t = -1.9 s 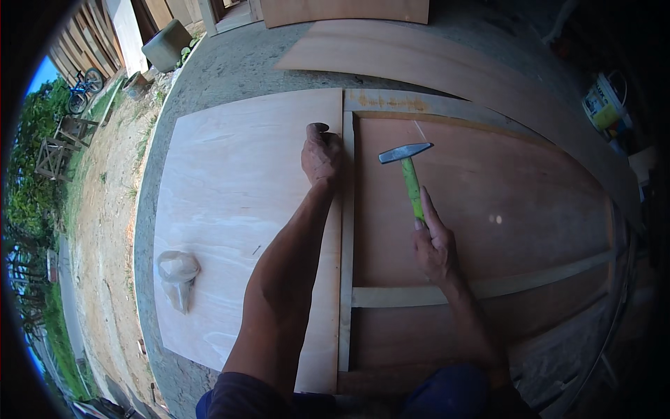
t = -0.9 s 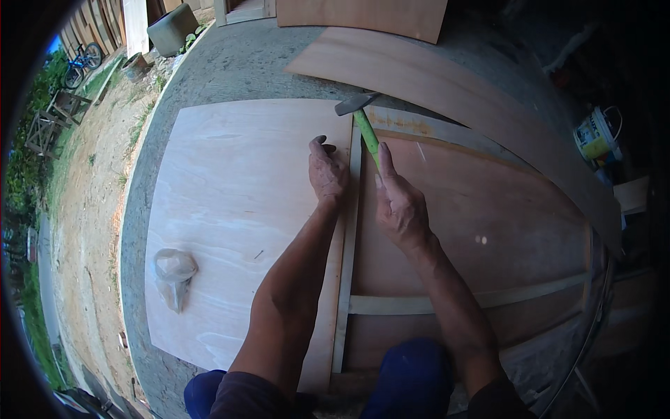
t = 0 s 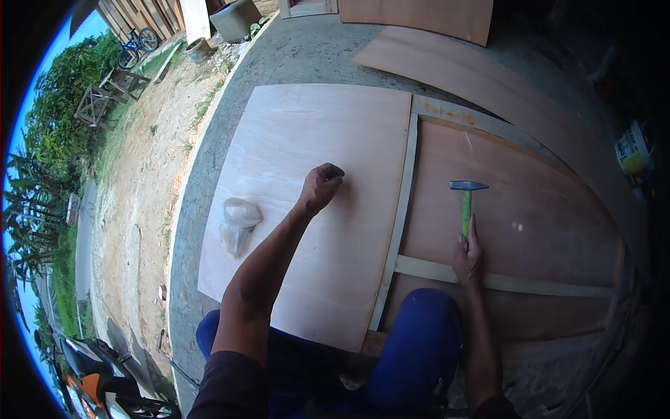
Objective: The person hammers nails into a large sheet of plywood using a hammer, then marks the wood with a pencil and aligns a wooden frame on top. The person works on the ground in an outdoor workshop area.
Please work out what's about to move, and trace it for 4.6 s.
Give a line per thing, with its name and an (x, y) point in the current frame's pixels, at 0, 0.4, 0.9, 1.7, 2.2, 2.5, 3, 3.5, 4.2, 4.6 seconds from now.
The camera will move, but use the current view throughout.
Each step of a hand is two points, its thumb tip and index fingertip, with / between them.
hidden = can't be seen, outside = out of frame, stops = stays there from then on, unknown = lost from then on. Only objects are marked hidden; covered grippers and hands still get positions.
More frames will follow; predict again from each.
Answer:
hammer with green handle: (466, 212) (475, 214) (478, 217) (459, 171) (421, 89) (419, 89) (425, 65) (413, 99) (393, 131) (382, 136)
single small nail: (317, 209) (315, 208) (353, 157) (401, 94) (405, 92) (403, 93) hidden hidden hidden hidden
left hand: (340, 178)/(341, 176) (306, 213)/(307, 206) (354, 149)/(356, 147) (401, 99)/(392, 92) (403, 98)/(395, 93) (406, 101)/(395, 94) (392, 108)/(385, 88) (394, 109)/(385, 88) (357, 143)/(361, 134) (232, 215)/(217, 209)
right hand: (463, 238)/(473, 215) (464, 238)/(475, 220) (463, 246)/(478, 226) (453, 210)/(464, 188) (427, 121)/(431, 98) (429, 121)/(428, 97) (430, 112)/(435, 82) (425, 132)/(424, 103) (384, 160)/(394, 143) (375, 159)/(390, 142)

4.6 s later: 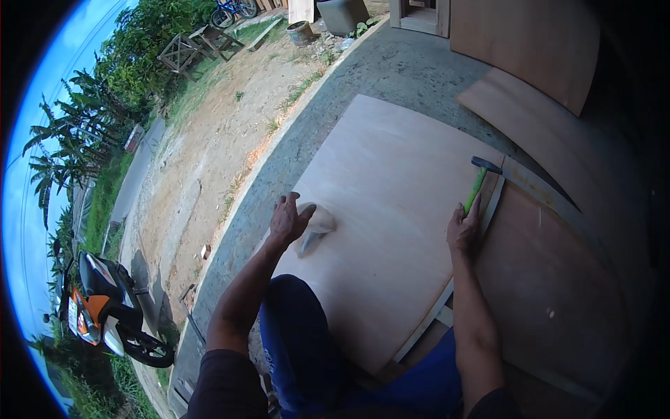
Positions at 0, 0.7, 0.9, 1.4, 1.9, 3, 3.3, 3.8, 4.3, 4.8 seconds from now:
hammer with green handle: (476, 188) (464, 219) (464, 219) (464, 219) (464, 219) (464, 219) (464, 219) (464, 219) (473, 214) (446, 203)
clear plastic bag of nails: (315, 225) (383, 256) (384, 255) (402, 261) (402, 266) (386, 299) stops
left hand: (313, 210)/(300, 198) (381, 248)/(380, 230) (388, 252)/(390, 233) (385, 236)/(396, 240) (404, 252)/(408, 252) (384, 259)/(391, 253) (384, 246)/(391, 242) (400, 245)/(399, 240) (302, 210)/(302, 206) (278, 242)/(277, 241)
right hand: (462, 204)/(479, 192) (391, 262)/(386, 252) (385, 267)/(387, 263) (405, 252)/(401, 258) (415, 264)/(413, 263) (429, 222)/(429, 217) (432, 222)/(434, 214) (408, 243)/(411, 226) (469, 238)/(486, 218) (446, 212)/(448, 207)

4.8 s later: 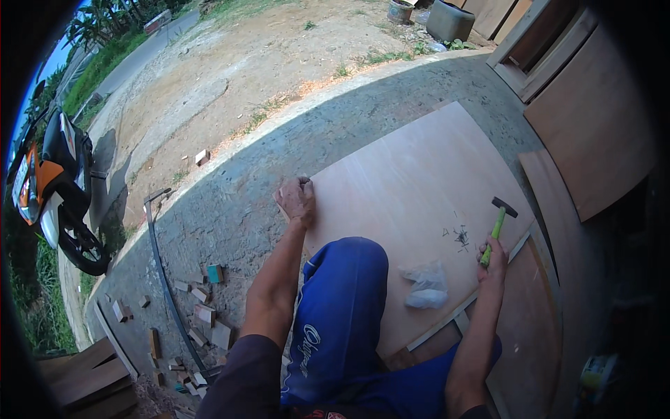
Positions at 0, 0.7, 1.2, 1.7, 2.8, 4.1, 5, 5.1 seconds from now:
hammer with green handle: (496, 229) (323, 186) (324, 179) (322, 178) (503, 250) (496, 232) (364, 155) (363, 147)
left hand: (310, 184)/(307, 183) (314, 184)/(311, 183) (299, 187)/(296, 174) (299, 217)/(276, 206) (435, 214)/(439, 210) (352, 151)/(353, 142) (344, 158)/(338, 146) (339, 160)/(333, 148)
right hand: (490, 235)/(489, 232) (347, 220)/(340, 194) (344, 219)/(342, 190) (346, 217)/(340, 188) (484, 260)/(497, 256) (479, 253)/(490, 243) (378, 194)/(378, 167) (373, 195)/(374, 167)

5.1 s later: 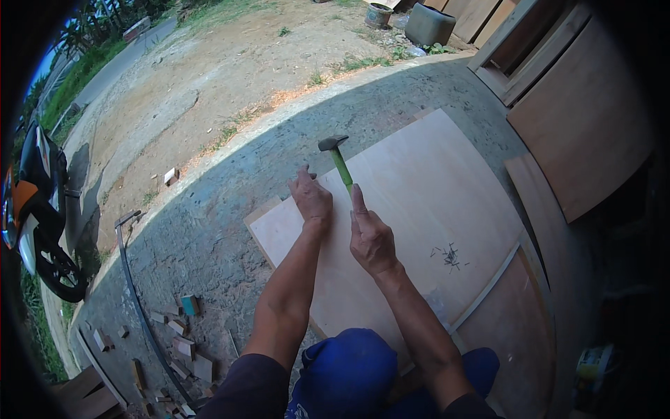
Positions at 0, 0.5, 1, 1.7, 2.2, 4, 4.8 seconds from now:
hammer with green handle: (342, 169) (338, 173) (340, 188) (488, 239) (490, 239) (390, 157) (481, 287)
left hand: (315, 180)/(308, 167) (314, 185)/(311, 171) (316, 176)/(311, 161) (433, 245)/(432, 244) (373, 161)/(373, 160) (352, 165)/(346, 166) (331, 264)/(332, 239)
right hand: (355, 220)/(355, 189) (355, 216)/(354, 184) (362, 226)/(355, 196) (475, 258)/(486, 247) (475, 260)/(488, 249) (400, 195)/(405, 165) (467, 298)/(479, 290)

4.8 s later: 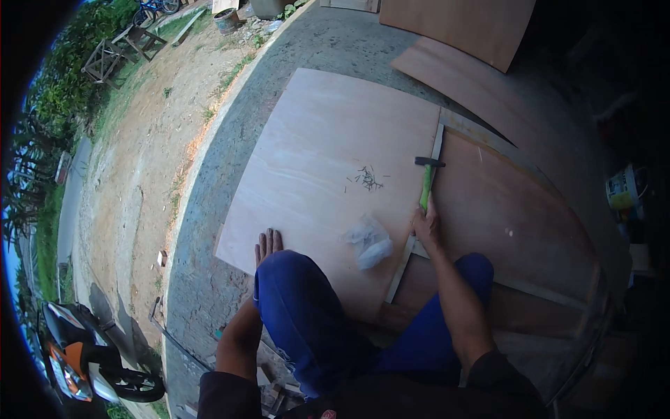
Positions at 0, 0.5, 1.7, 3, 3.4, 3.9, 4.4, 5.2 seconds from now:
hammer with green handle: (426, 186) (397, 190) (421, 196) (283, 112) (283, 100) (274, 113) (353, 116) (351, 117)
left hand: (285, 248)/(274, 230) (281, 305)/(274, 296) (339, 202)/(347, 194) (277, 119)/(276, 122) (270, 123)/(266, 126) (268, 123)/(263, 129) (300, 138)/(301, 134) (350, 178)/(349, 175)
right hand: (417, 204)/(428, 190) (388, 210)/(400, 193) (412, 223)/(423, 206) (303, 136)/(297, 115) (298, 131)/(292, 108) (301, 137)/(289, 117) (370, 140)/(360, 117) (371, 144)/(365, 121)

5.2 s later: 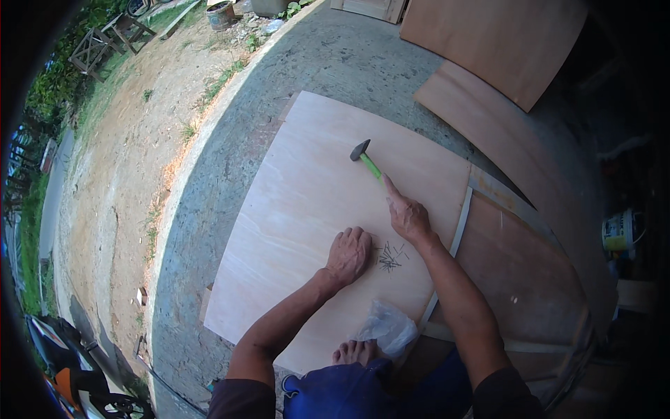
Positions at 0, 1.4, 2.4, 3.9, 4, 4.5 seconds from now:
hammer with green handle: (372, 168) (302, 119) (288, 119) (435, 224) (439, 223) (444, 227)
left hand: (365, 248)/(363, 243) (291, 125)/(290, 128) (286, 137)/(272, 136) (388, 241)/(390, 235) (390, 223)/(390, 220) (427, 151)/(423, 145)
right hand: (392, 205)/(389, 175) (322, 151)/(317, 123) (322, 162)/(311, 132) (428, 256)/(442, 234) (429, 255)/(445, 234) (433, 260)/(448, 239)

